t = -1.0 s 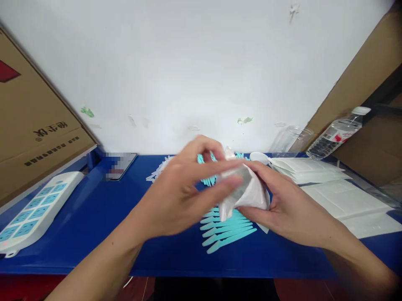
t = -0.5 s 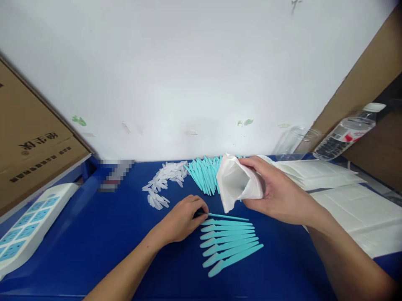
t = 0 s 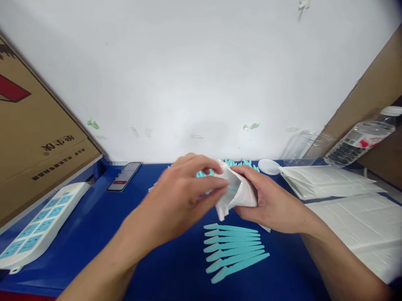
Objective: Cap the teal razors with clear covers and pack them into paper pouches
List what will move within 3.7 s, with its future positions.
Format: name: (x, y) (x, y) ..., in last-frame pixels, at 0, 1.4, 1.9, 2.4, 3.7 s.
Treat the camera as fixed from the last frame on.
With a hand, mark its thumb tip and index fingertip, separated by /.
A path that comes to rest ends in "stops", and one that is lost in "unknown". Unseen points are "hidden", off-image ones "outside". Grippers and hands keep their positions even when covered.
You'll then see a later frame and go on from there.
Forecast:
white paper pouch: (239, 191) (245, 183) (254, 178) (251, 181) (243, 179)
capped teal razor: (232, 234) (232, 234) (221, 210) hidden hidden
left hand: (217, 189)/(227, 184) (215, 178)/(220, 167) (198, 211)/(204, 215) (232, 177)/(246, 151) unknown
right hand: (240, 204)/(226, 173) (242, 197)/(233, 162) (249, 191)/(245, 157) (246, 194)/(238, 159) (245, 195)/(236, 159)

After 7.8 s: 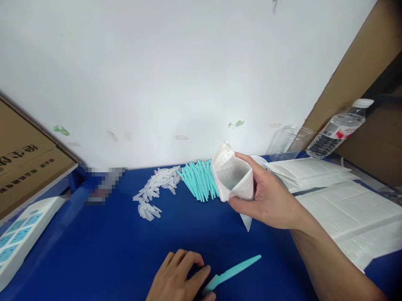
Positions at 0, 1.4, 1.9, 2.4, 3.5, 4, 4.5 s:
white paper pouch: (234, 176) (282, 155) (288, 162) (293, 168) stops
teal razor: hidden hidden hidden hidden (202, 201) (209, 214) (213, 211)
clear razor cover: hidden hidden hidden hidden (150, 211) (183, 205) (192, 209)
left hand: (211, 290)/(212, 271) (179, 201)/(180, 160) (187, 214)/(188, 185) (177, 199)/(180, 194) (154, 209)/(160, 206) (184, 198)/(188, 194) (190, 206)/(188, 210)
right hand: (230, 195)/(222, 157) (270, 179)/(250, 136) unknown

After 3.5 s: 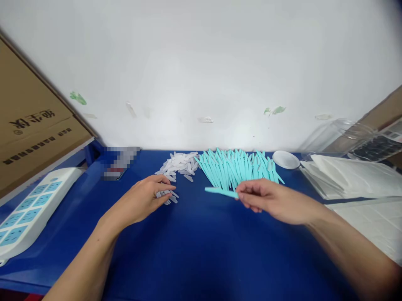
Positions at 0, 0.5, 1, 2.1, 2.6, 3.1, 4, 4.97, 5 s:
teal razor: (229, 193) (239, 204) (242, 197) (244, 212) (252, 218) stops
teal razor: hidden hidden hidden hidden hidden (245, 170) (248, 187) (243, 202) (243, 203)
clear razor cover: (167, 195) (205, 194) (213, 200) (225, 218) (222, 224) stops
clear razor cover: hidden hidden hidden (178, 196) (178, 196) (185, 196) (219, 182) (227, 208) (226, 209)
left hand: (173, 193)/(178, 190) (209, 187)/(210, 183) (214, 196)/(209, 199) (228, 217)/(226, 224) (187, 187)/(185, 187) (191, 197)/(190, 199) (221, 181)/(221, 183) (226, 207)/(228, 215) (225, 208)/(229, 215)
right hand: (237, 196)/(242, 205) (243, 210)/(250, 219) (246, 205)/(253, 216) (245, 218)/(249, 230) (235, 174)/(239, 176) (241, 172)/(239, 178) (245, 193)/(253, 207) (242, 206)/(242, 216) (241, 207)/(242, 217)

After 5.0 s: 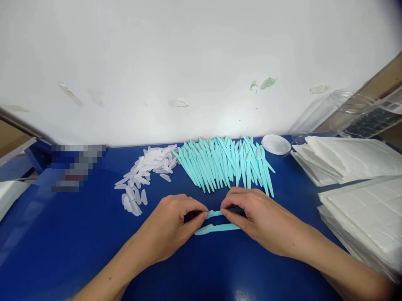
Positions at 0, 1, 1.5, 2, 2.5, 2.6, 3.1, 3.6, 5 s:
teal razor: (223, 212) (238, 247) stops
teal razor: hidden (238, 166) (218, 193) (221, 194) (223, 194) (223, 199) (231, 216) (230, 230) (230, 230)
clear razor cover: (208, 214) (208, 237) stops
clear razor cover: hidden hidden (161, 199) (187, 195) (189, 196) (194, 200) (207, 216) (205, 225) (202, 236)
right hand: (225, 210)/(226, 222) (231, 158)/(232, 164) (234, 193)/(229, 193) (237, 196)/(231, 196) (239, 195)/(236, 200) (237, 198)/(233, 203) (241, 214)/(242, 218) (242, 189)/(245, 196) (233, 200)/(237, 205)

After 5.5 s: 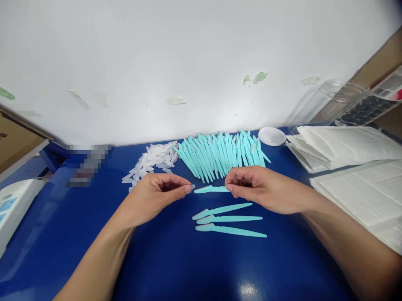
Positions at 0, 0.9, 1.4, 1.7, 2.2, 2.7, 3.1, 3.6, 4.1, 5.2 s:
teal razor: (221, 189) (224, 189) (222, 202) (223, 205) (229, 214) stops
teal razor: hidden hidden hidden hidden hidden (248, 162) (235, 163) (221, 180) (221, 180) (229, 211)
clear razor cover: (192, 186) (195, 188) (209, 202) (205, 205) (204, 217) stops
clear razor cover: hidden hidden hidden hidden hidden (152, 205) (180, 188) (185, 183) (198, 182) (207, 211)
left hand: (194, 189)/(192, 189) (196, 189)/(194, 190) (209, 201)/(212, 204) (212, 223)/(218, 208) (169, 199)/(173, 190) (157, 207)/(156, 207) (181, 193)/(186, 187) (184, 180)/(180, 179) (198, 180)/(192, 180) (203, 205)/(206, 204)
right hand: (228, 190)/(233, 196) (230, 190)/(235, 196) (224, 198)/(227, 206) (226, 204)/(230, 212) (240, 162)/(247, 166) (248, 159)/(249, 163) (237, 170)/(233, 168) (225, 182)/(225, 192) (225, 182)/(224, 192) (231, 197)/(236, 205)

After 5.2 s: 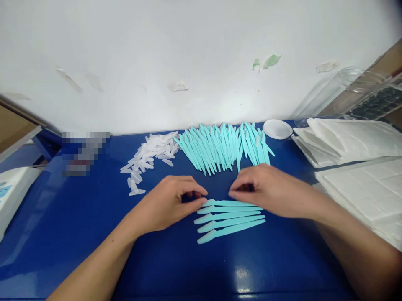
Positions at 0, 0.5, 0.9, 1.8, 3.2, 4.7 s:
teal razor: (259, 152) (259, 152) (259, 152) (259, 157) (223, 177) (228, 190)
clear razor cover: hidden hidden (139, 186) (145, 188) (193, 176) (207, 190)
left hand: (204, 196)/(207, 196) (146, 197)/(145, 195) (142, 188)/(138, 186) (150, 191)/(147, 193) (189, 174)/(190, 173) (206, 189)/(207, 193)
right hand: (233, 190)/(238, 198) (252, 154)/(255, 151) (254, 153)/(260, 154) (249, 149)/(255, 151) (244, 182)/(247, 189) (243, 190)/(248, 200)

